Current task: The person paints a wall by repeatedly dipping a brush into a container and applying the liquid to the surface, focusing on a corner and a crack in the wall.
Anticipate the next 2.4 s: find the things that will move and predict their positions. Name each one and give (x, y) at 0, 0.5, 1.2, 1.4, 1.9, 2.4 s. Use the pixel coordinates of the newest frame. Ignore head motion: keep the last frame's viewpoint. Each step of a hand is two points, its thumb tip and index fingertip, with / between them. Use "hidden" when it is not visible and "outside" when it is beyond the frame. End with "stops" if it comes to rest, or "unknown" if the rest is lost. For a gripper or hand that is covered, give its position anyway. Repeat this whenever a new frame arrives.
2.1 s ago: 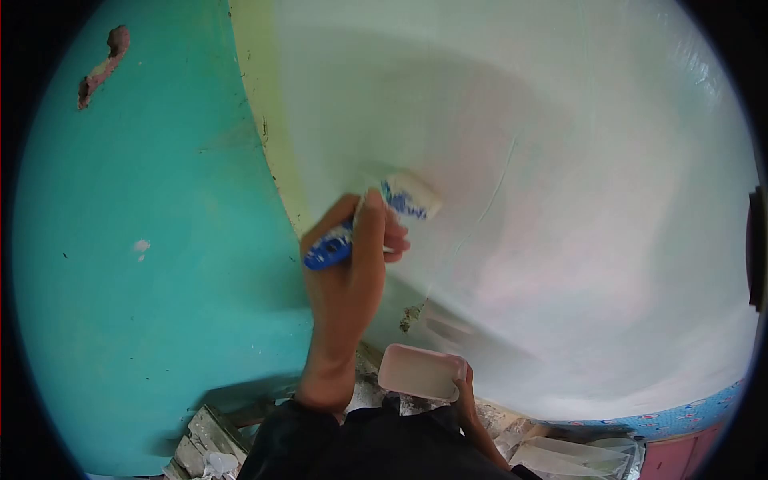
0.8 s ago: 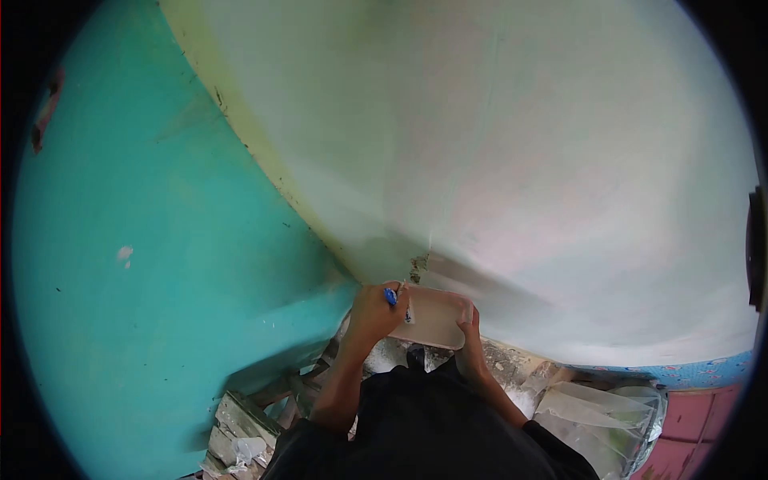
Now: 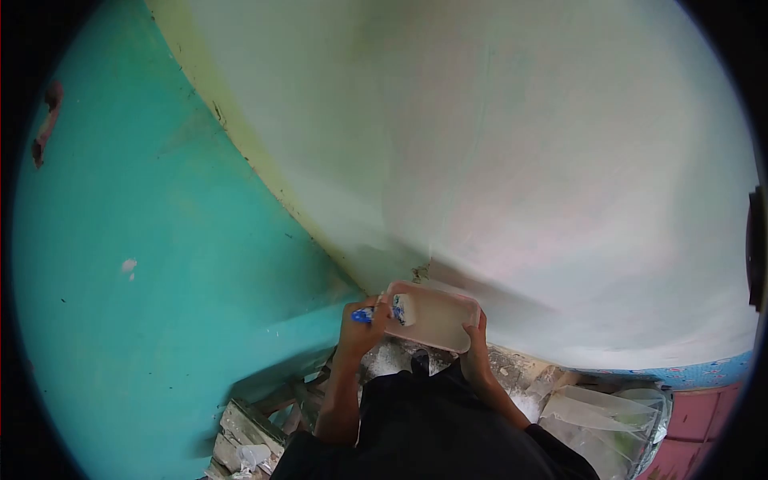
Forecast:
blue-handled paintbrush: (385, 313) (379, 308) outside (257, 91) (336, 272) (174, 14)
pink rectangular plastic container: (431, 317) (431, 318) (431, 327) (434, 326) (428, 329) (426, 339)
left hand: (386, 299)/(386, 313) (362, 293)/(369, 305) (124, 30)/(179, 24) (218, 121)/(263, 113) (323, 269)/(340, 278) outside/(195, 11)
right hand: (467, 324)/(470, 302) (467, 325)/(469, 305) (468, 337)/(472, 314) (468, 337)/(474, 316) (462, 337)/(468, 316) (459, 346)/(466, 325)

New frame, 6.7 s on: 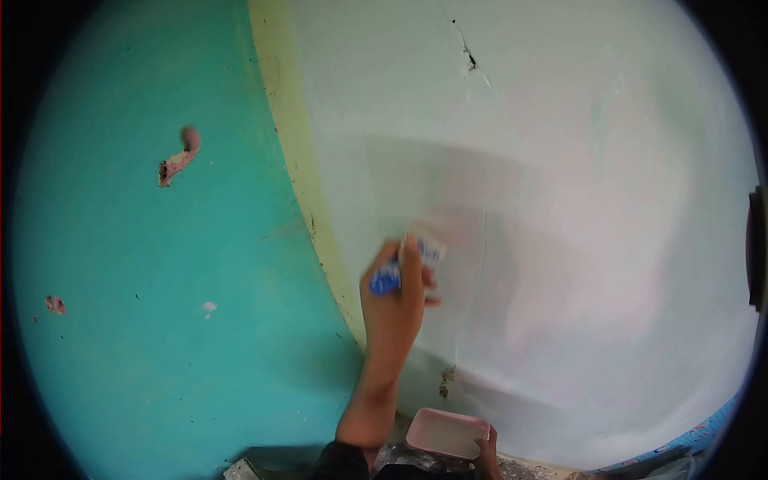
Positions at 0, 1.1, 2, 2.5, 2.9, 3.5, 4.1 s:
blue-handled paintbrush: (408, 262) (398, 346) (371, 274) (373, 294) (302, 76) (419, 349) (385, 261)
left hand: (412, 239)/(421, 266) (395, 338)/(405, 352) (353, 282)/(365, 275) (366, 280)/(377, 295) (295, 63)/(314, 77) (405, 353)/(420, 356) (373, 255)/(389, 272)

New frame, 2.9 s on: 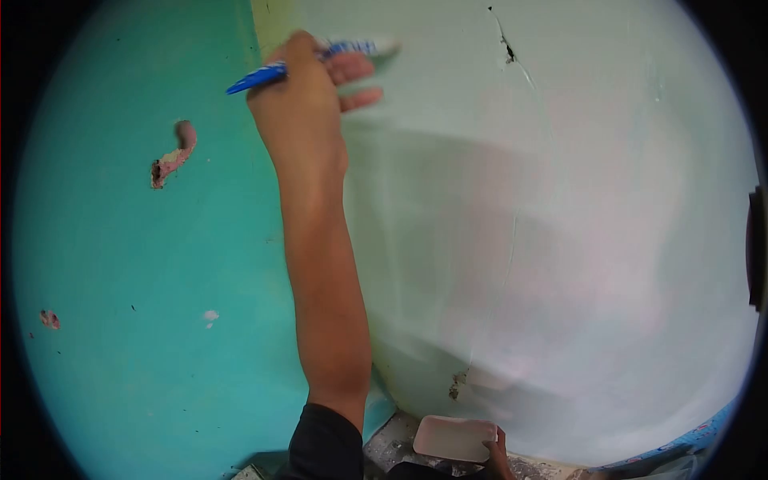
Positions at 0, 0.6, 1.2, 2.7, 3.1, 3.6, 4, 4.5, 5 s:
blue-handled paintbrush: (318, 58) (436, 357) (411, 272) (444, 414) (430, 401) (411, 306) (412, 366) (416, 346) (386, 201)
pink rectangular plastic container: (455, 439) (470, 435) (456, 438) (461, 428) (467, 421) stops
left hand: (310, 42)/(332, 59) (423, 363)/(437, 364) (398, 266)/(414, 284) (449, 401)/(443, 415) (412, 388)/(420, 397) (381, 323)/(402, 322) (397, 371)/(413, 376) (412, 335)/(421, 351) (405, 170)/(422, 183)
right hand: (483, 439)/(492, 422) (493, 437)/(502, 422) (485, 440)/(491, 423) (491, 429)/(494, 414) (500, 424)/(502, 409) stops

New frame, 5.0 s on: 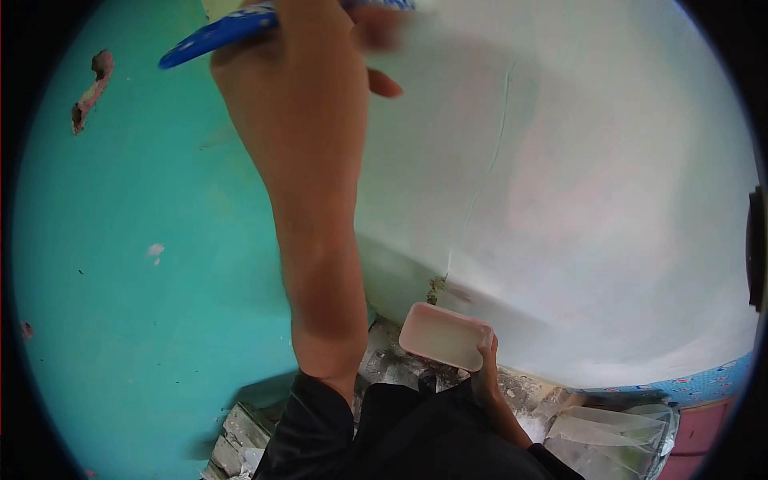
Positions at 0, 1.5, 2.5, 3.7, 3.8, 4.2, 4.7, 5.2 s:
blue-handled paintbrush: (288, 14) hidden (361, 229) (377, 239) (393, 260) (393, 286) (394, 300) (399, 284)
pink rectangular plastic container: (446, 336) (445, 344) (447, 348) (448, 344) (452, 344) (460, 344) stops
right hand: (482, 343)/(483, 324) (479, 353)/(482, 331) (483, 356)/(485, 337) (483, 352)/(484, 332) (486, 351)/(488, 332) (493, 352)/(494, 333) stops

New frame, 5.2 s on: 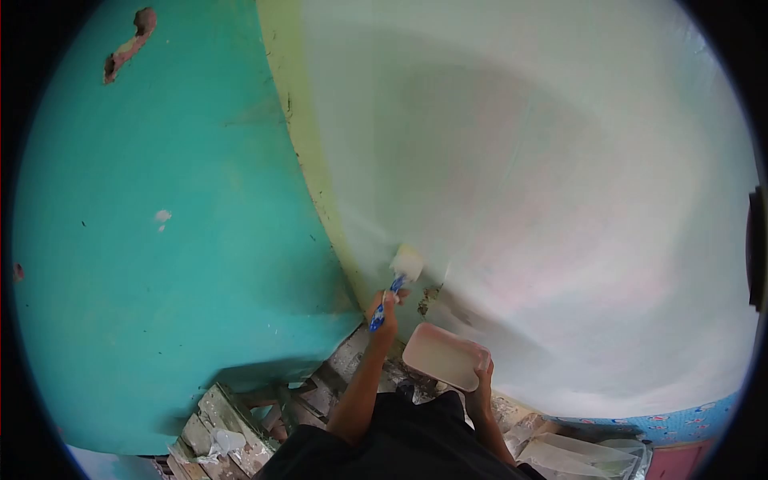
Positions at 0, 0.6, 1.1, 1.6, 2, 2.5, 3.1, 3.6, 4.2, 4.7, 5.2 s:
blue-handled paintbrush: (396, 287) (385, 269) (390, 273) (383, 306) (377, 251) (362, 253) (369, 276) (400, 332) (394, 330) (365, 283) outside
pink rectangular plastic container: (446, 356) (444, 358) (449, 359) (447, 359) (438, 356) (429, 362) (422, 359) (423, 348) (440, 343) (429, 336) (395, 338)
left hand: (388, 296)/(398, 301) (369, 282)/(388, 276) (375, 275)/(391, 272) (383, 299)/(392, 304) (362, 264)/(376, 268) (352, 256)/(365, 264) (361, 276)/(370, 284) (409, 316)/(401, 333) (380, 312)/(386, 328) (338, 267)/(351, 280) outside
right hand: (477, 369)/(480, 351) (477, 369)/(479, 351) (482, 369)/(485, 352) (477, 370)/(479, 353) (469, 368)/(472, 349) (462, 369)/(457, 351) (456, 367)/(450, 351) (456, 356)/(448, 340) (476, 353)/(467, 340) (471, 349)/(460, 333) (431, 347)/(425, 332)

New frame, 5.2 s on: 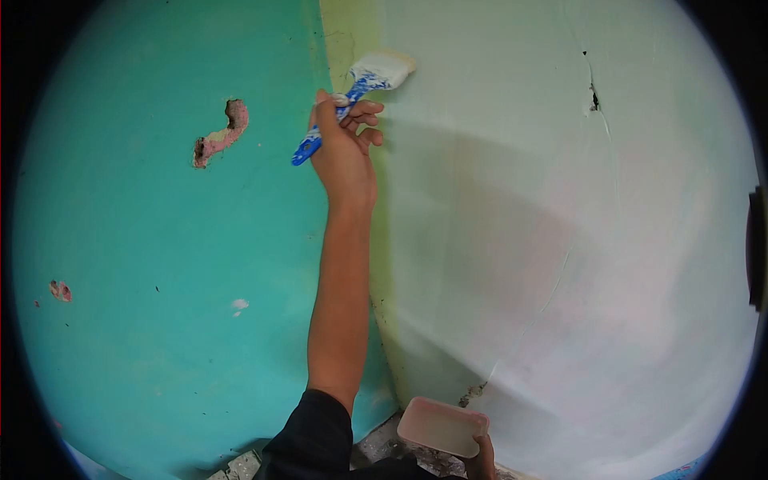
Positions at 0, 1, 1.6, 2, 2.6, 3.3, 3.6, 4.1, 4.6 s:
blue-handled paintbrush: (353, 96) (365, 137) (356, 78) (382, 314) outside (400, 300) (388, 91) (390, 150) (395, 295)
left hand: (324, 105)/(345, 112) (357, 114)/(369, 136) (332, 78)/(348, 80) (366, 297)/(378, 307) outside/(373, 1) (392, 284)/(399, 299) (382, 66)/(389, 93) (365, 152)/(385, 160) (386, 282)/(399, 292)

